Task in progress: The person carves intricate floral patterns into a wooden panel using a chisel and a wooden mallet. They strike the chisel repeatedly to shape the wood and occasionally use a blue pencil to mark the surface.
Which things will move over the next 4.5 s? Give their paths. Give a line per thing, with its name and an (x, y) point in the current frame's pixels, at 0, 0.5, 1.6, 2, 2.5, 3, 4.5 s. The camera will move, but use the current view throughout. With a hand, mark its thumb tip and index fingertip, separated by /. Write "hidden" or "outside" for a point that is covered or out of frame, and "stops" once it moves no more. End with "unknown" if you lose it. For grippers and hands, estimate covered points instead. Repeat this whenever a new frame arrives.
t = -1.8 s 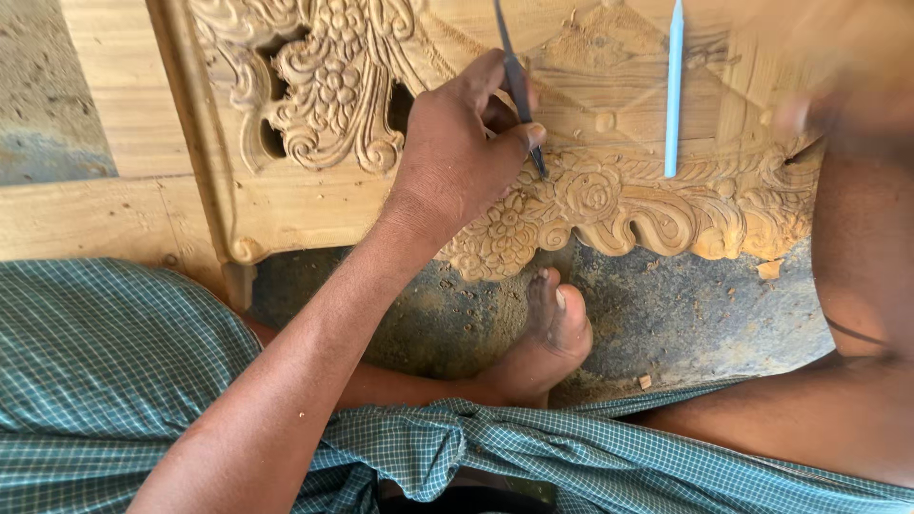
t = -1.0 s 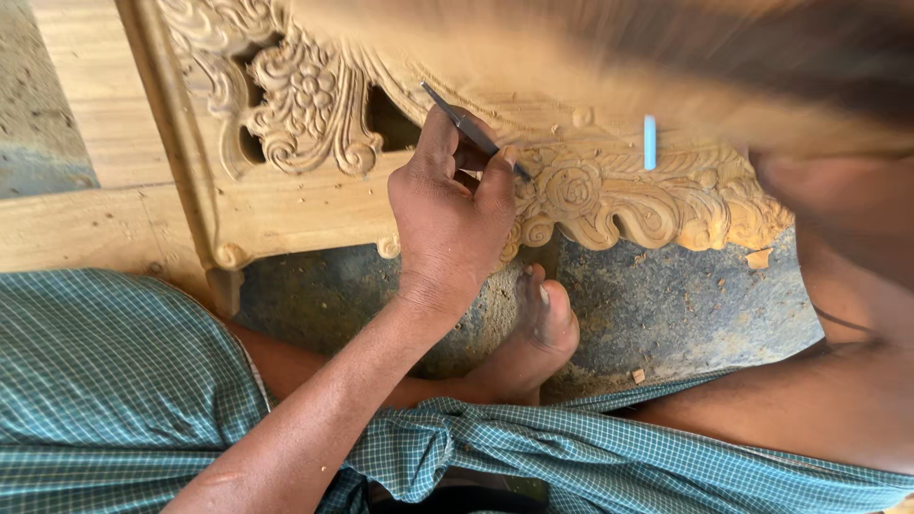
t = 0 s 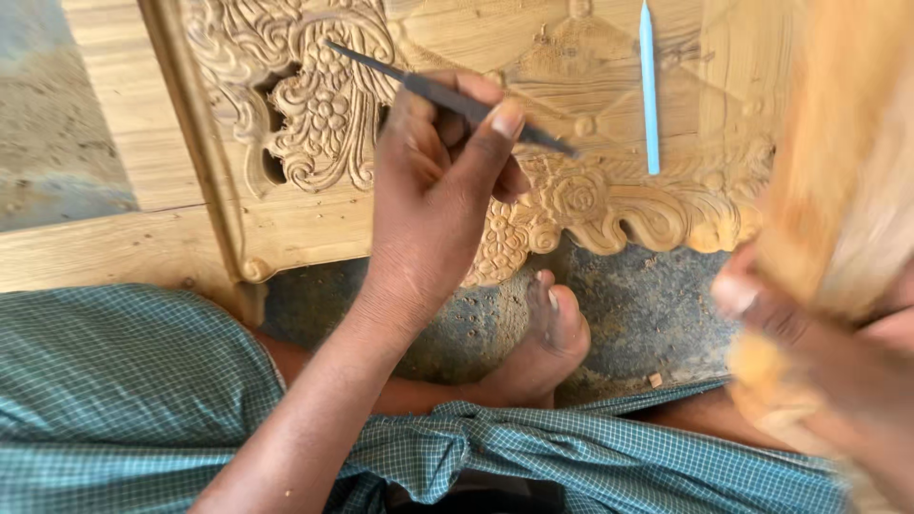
thin dark metal chisel: (454, 101) hidden (369, 456) (385, 352) (574, 117) (589, 96) (559, 67)
wooden block mallet: (843, 186) (686, 371) outside (729, 449) (741, 326) (713, 290) outside
left hand: (511, 106)/(494, 96) (523, 328)/(511, 295) (375, 449)/(407, 456) (425, 352)/(413, 341) (583, 143)/(586, 117) (575, 118)/(597, 85) (564, 118)/(563, 92)
right hand: (728, 290)/(740, 288) (633, 428)/(623, 397) outside (730, 460)/(683, 432) (776, 343)/(681, 318) (721, 321)/(657, 297) (799, 100)/(805, 8)

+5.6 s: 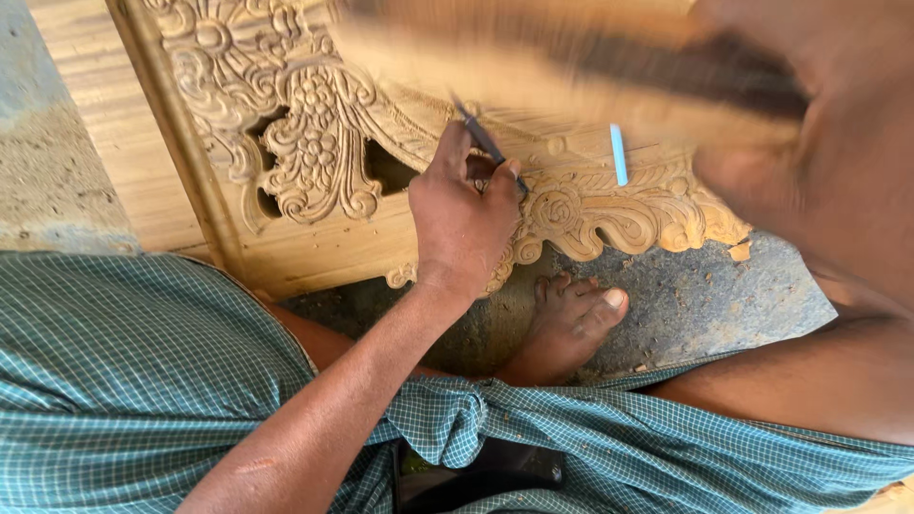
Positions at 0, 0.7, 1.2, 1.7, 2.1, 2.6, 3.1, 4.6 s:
thin dark metal chisel: (488, 144) (510, 128) (501, 113) (502, 102) (493, 119) (466, 149) hidden (448, 173)
wooden block mallet: (586, 71) (703, 257) (818, 138) (748, 1) (785, 34) (673, 67) (476, 134) (573, 128)
left hand: (507, 170)/(494, 146) (509, 157)/(508, 133) (509, 156)/(500, 125) (508, 149)/(500, 124) (505, 161)/(489, 145) (485, 182)/(481, 169) (496, 194)/(480, 216) (490, 166)/(474, 174)
right hand: (717, 184)/(704, 78) (651, 323)/(652, 289) (727, 233)/(748, 207) (719, 132)/(738, 63) (686, 117)/(692, 13) (686, 206)/(673, 90) (683, 224)/(690, 134) (662, 223)/(687, 143)

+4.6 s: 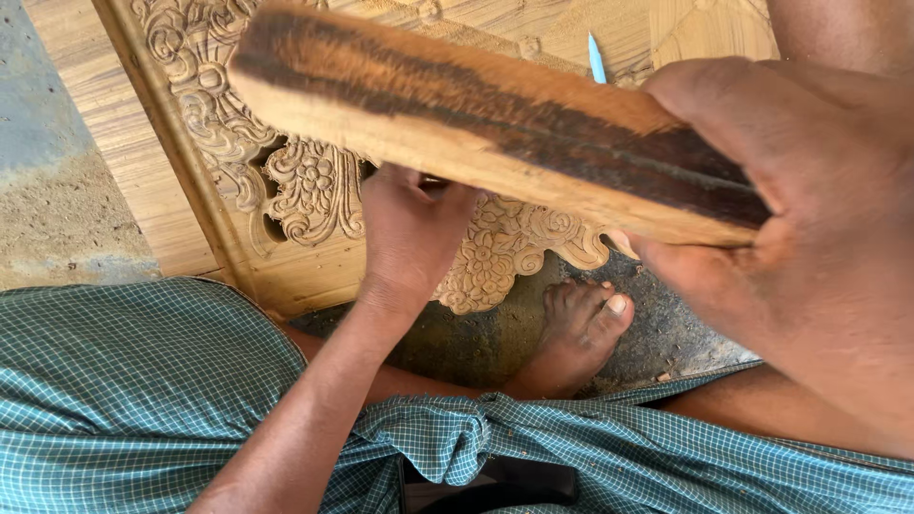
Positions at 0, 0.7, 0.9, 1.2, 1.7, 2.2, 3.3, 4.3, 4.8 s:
thin dark metal chisel: (433, 183) (427, 180) (425, 181) (426, 189) (429, 201) (432, 212) (463, 140) (594, 187) (608, 213)
wooden block mallet: (521, 131) (395, 95) (315, 85) (309, 132) (398, 161) (465, 158) (534, 59) (804, 274) (780, 348)
left hand: (472, 173)/(458, 182) (457, 171)/(444, 163) (456, 174)/(443, 166) (455, 189)/(443, 182) (465, 197)/(455, 196) (465, 188)/(461, 202) (493, 164)/(473, 153) (555, 186)/(597, 186) (569, 208)/(585, 213)
right hand: (619, 216)/(632, 136) (556, 192)/(529, 64) (527, 173)/(473, 50) (580, 228)/(504, 78) (540, 215)/(520, 93) (628, 202)/(593, 98) (616, 164)/(600, 45) (779, 369)/(760, 330) (702, 370)/(722, 327)

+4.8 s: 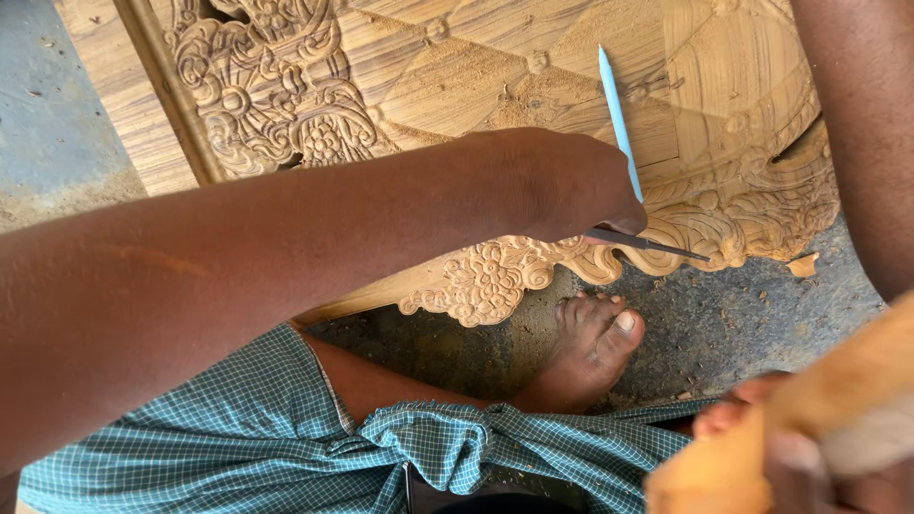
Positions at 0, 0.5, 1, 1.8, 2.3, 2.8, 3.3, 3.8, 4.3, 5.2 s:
thin dark metal chisel: (628, 240) (639, 218) (615, 175) (518, 160) (468, 201) (539, 275) (609, 349) (469, 186) (460, 195) (476, 175)
wooden block mallet: (821, 407) (831, 364) (855, 229) (798, 125) (528, 159) (404, 210) (829, 315) (764, 235) (419, 93) (557, 102)
left hand: (585, 232)/(603, 237) (570, 222)/(602, 216) (536, 212)/(599, 182) (502, 192)/(516, 178) (481, 220)/(475, 201) (455, 227)/(452, 225) (595, 339)/(596, 326) (504, 185)/(483, 184) (492, 173)/(479, 164) (499, 172)/(487, 158)
right hand: (726, 422)/(754, 373) (750, 370)/(758, 360) (753, 313)/(774, 272) (727, 247)/(735, 109) (672, 248)/(637, 96) (552, 293)/(488, 152) (772, 425)/(759, 352) (751, 378)/(740, 315) (672, 226)/(651, 62) (676, 152)/(629, 12)

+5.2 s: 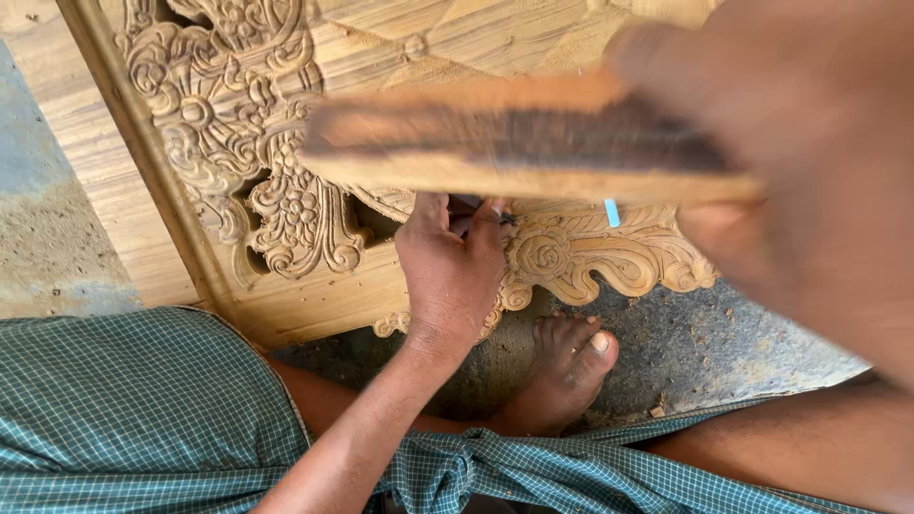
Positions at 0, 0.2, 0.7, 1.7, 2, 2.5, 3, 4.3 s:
thin dark metal chisel: (468, 203) (470, 188) (493, 154) (589, 338) (591, 304) (565, 119) (557, 111) (506, 178)
wooden block mallet: (550, 140) (571, 129) (660, 73) outside outside (889, 144) outside (613, 138)
left hand: (491, 200)/(479, 186) (503, 194)/(486, 187) (518, 185)/(496, 172) (579, 365)/(578, 337) (613, 329)/(601, 326) (552, 171)/(553, 144) (558, 161)/(547, 145) (524, 177)/(508, 167)
right hand: (662, 189)/(617, 62) (666, 189)/(630, 68) (751, 196)/(775, 86) (832, 307)/(843, 261) (871, 290)/(877, 254) (809, 239)/(817, 205) (886, 130)/(913, 80) (752, 266)/(780, 143)

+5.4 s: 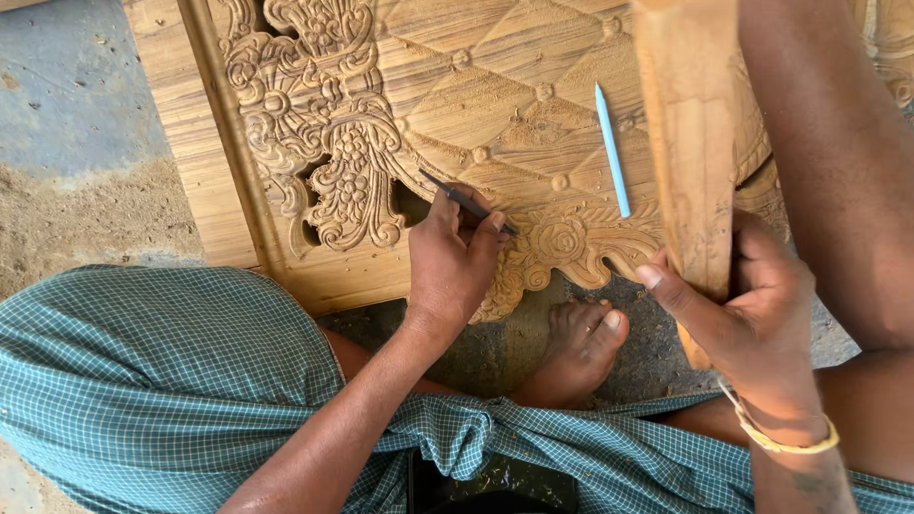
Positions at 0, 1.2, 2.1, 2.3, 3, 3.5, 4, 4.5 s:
thin dark metal chisel: (468, 203) (501, 189) (513, 177) (504, 192) (494, 258) (514, 174) (527, 170) (543, 163)
wooden block mallet: (693, 157) (602, 128) (707, 115) (701, 111) (532, 297) (698, 153) (767, 107) (840, 78)
left hand: (495, 218)/(482, 211) (511, 214)/(506, 201) (521, 213)/(512, 194) (514, 220)/(504, 206) (460, 278)/(474, 263) (526, 195)/(522, 159) (519, 196)/(535, 181) (534, 195)/(545, 183)
right hand: (650, 272)/(676, 243) (677, 209)/(671, 116) (700, 204)/(702, 110) (696, 225)/(689, 166) (630, 303)/(587, 234) (669, 272)/(693, 205) (705, 219)/(712, 166) (774, 247)/(786, 214)

